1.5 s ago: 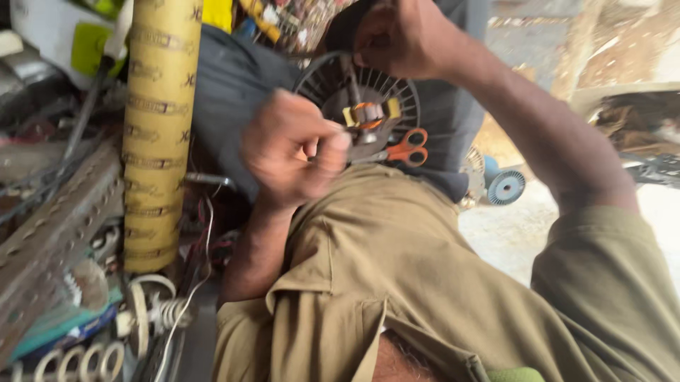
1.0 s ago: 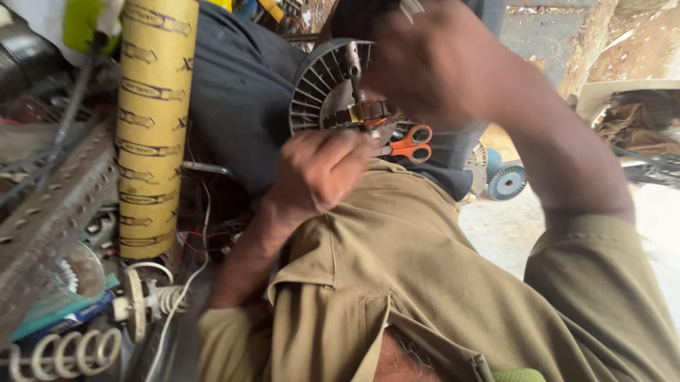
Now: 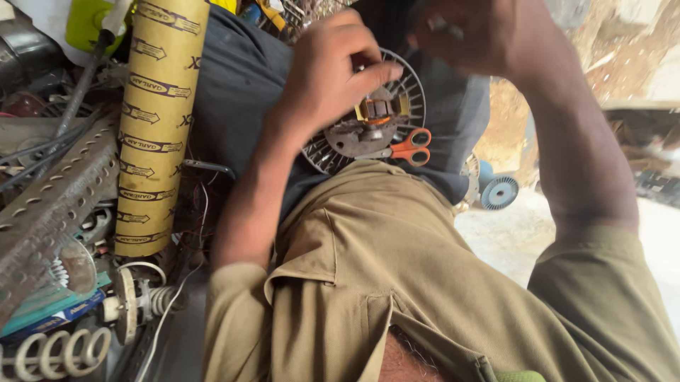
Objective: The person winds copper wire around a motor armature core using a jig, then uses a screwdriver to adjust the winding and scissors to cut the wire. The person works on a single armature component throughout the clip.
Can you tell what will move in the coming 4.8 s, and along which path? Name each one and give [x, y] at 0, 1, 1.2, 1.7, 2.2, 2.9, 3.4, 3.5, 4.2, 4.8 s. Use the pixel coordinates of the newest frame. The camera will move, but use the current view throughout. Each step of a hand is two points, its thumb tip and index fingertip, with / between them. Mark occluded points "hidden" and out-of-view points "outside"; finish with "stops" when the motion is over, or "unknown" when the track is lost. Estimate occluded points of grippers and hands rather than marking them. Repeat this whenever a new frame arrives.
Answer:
thin copper wire: [376, 120] [349, 65] [344, 55] [383, 115] [378, 110] [390, 118] [381, 116] [381, 123] [387, 113] [381, 114]
left hand: [396, 73]/[377, 64] [360, 119]/[357, 109] [360, 117]/[357, 110] [368, 124]/[365, 113] [364, 112]/[362, 103] [390, 75]/[380, 72] [371, 84]/[358, 88] [410, 72]/[396, 61] [401, 78]/[391, 67] [403, 64]/[388, 57]
right hand: [410, 53]/[415, 43] [372, 120]/[374, 104] [376, 120]/[377, 108] [391, 116]/[404, 99] [384, 91]/[382, 68] [419, 116]/[410, 110] [396, 44]/[395, 34] [431, 46]/[428, 43] [424, 111]/[422, 105] [409, 66]/[409, 56]

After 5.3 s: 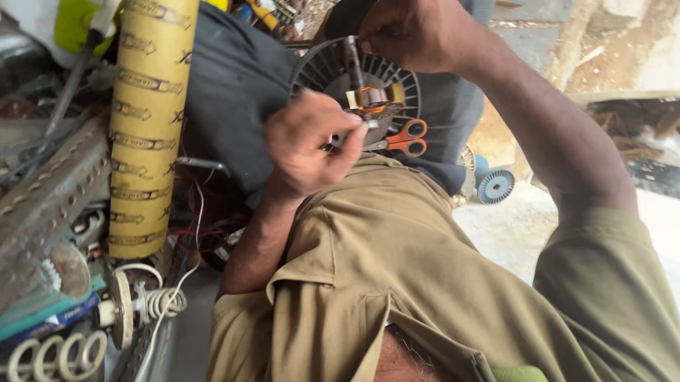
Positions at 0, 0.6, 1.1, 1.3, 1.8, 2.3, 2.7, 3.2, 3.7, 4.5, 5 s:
thin copper wire: [373, 109] [383, 111] outside [372, 113] [374, 116] [374, 116] [374, 116] [369, 107] [369, 87] [357, 106] [357, 106]
yellow screwdriver: hidden hidden hidden hidden hidden hidden [326, 160] [339, 165] [346, 173] [363, 146] [357, 162]
left hand: [358, 118]/[348, 112] [367, 131]/[360, 125] [373, 155]/[372, 138] [369, 140]/[364, 135] [307, 135]/[297, 132] [313, 147]/[304, 138] [353, 162]/[339, 122] [328, 184]/[347, 173] [358, 177]/[352, 147] [369, 146]/[358, 133] [366, 168]/[366, 137]
right hand: [383, 55]/[379, 49] [377, 72]/[377, 68] [362, 103]/[368, 88] [373, 80]/[378, 71] unknown

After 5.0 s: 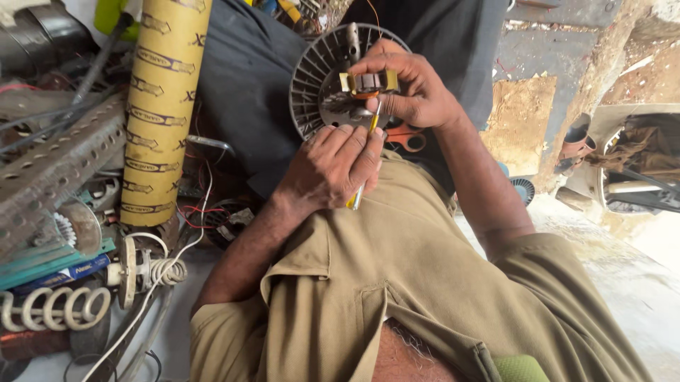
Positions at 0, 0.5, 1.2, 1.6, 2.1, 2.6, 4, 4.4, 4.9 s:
thin copper wire: [368, 94] [368, 94] [388, 101] [393, 97] [391, 98] [389, 94] [397, 94] [390, 93] [389, 99]
yellow screwdriver: [364, 154] [379, 137] [392, 127] [353, 116] stops
left hand: [372, 159]/[375, 127] [385, 131]/[382, 109] [378, 137]/[366, 121] [399, 57]/[389, 45] [387, 117]/[379, 111] [387, 77]/[383, 64] [380, 114]/[369, 109] [390, 74]/[393, 63] [399, 54]/[391, 45]
right hand: [366, 109]/[354, 77] [379, 100]/[385, 70] [416, 88]/[409, 79] [447, 32]/[442, 25] [398, 74]/[406, 64] [404, 146]/[410, 139] [402, 62]/[401, 57] [416, 171]/[422, 152] [438, 119]/[434, 116]

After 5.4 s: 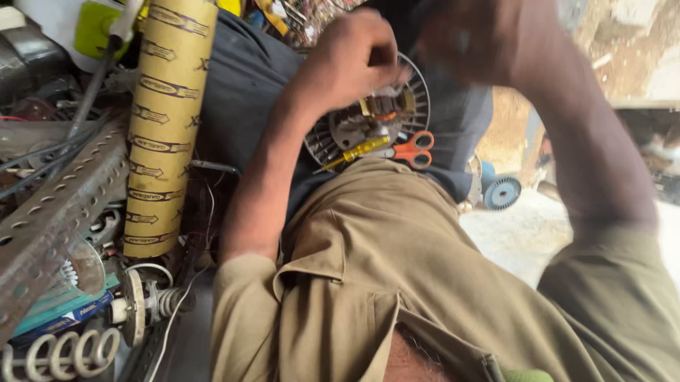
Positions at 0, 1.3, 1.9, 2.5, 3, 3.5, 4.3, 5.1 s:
left hand: [412, 73]/[386, 58] [385, 68]/[368, 65] [375, 76]/[361, 72] [376, 71]/[360, 69] [368, 112]/[355, 113] [378, 139]/[373, 135] [381, 68]/[368, 69] [407, 66]/[393, 54]

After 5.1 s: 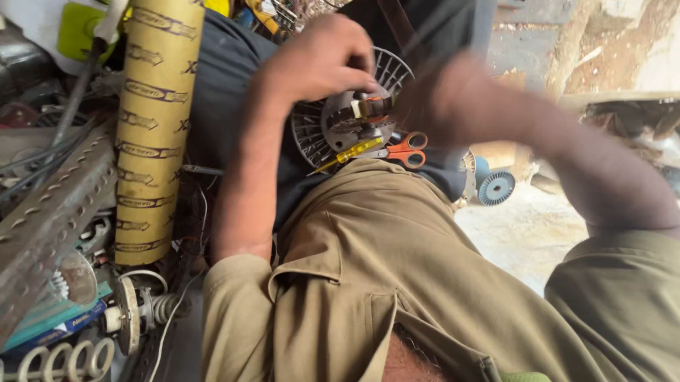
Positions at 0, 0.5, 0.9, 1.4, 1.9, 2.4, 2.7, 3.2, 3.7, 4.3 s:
thin copper wire: [375, 118] [378, 119] [380, 115] [374, 101] [379, 114] [382, 116] [373, 114] [381, 122] [388, 112] [377, 108]
left hand: [396, 73]/[382, 62] [392, 71]/[375, 67] [362, 137]/[357, 131] [383, 122]/[381, 104] [364, 127]/[355, 124] [392, 84]/[382, 71] [354, 108]/[344, 103] [357, 134]/[353, 127] [372, 89]/[368, 86] [365, 93]/[355, 89]
right hand: [420, 120]/[404, 113] [413, 74]/[405, 63] [379, 79]/[371, 76] [387, 155]/[374, 143] [380, 59]/[376, 48] [434, 158]/[432, 151] [361, 54]/[353, 47] [382, 109]/[376, 98] [406, 149]/[404, 147] [403, 157]/[391, 148]

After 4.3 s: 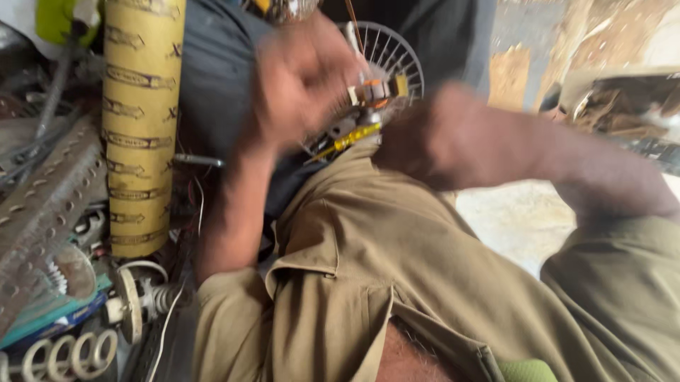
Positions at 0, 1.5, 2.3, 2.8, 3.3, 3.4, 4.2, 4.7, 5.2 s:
thin copper wire: [378, 104] [376, 119] [379, 113] [374, 114] [378, 114] [374, 115] [377, 109] [371, 118] [375, 110]
left hand: [365, 89]/[355, 84] [360, 88]/[350, 85] [395, 73]/[382, 61] [394, 66]/[370, 61] [369, 104]/[356, 104] [394, 75]/[376, 64] [383, 65]/[371, 58] [392, 66]/[374, 58] [382, 70]/[366, 65]
right hand: [405, 154]/[392, 144] [388, 46]/[390, 41] [413, 102]/[401, 96] [403, 52]/[403, 43] [386, 44]/[384, 39] [413, 60]/[414, 54] [436, 140]/[434, 134] [409, 81]/[409, 75] [396, 40]/[397, 34]

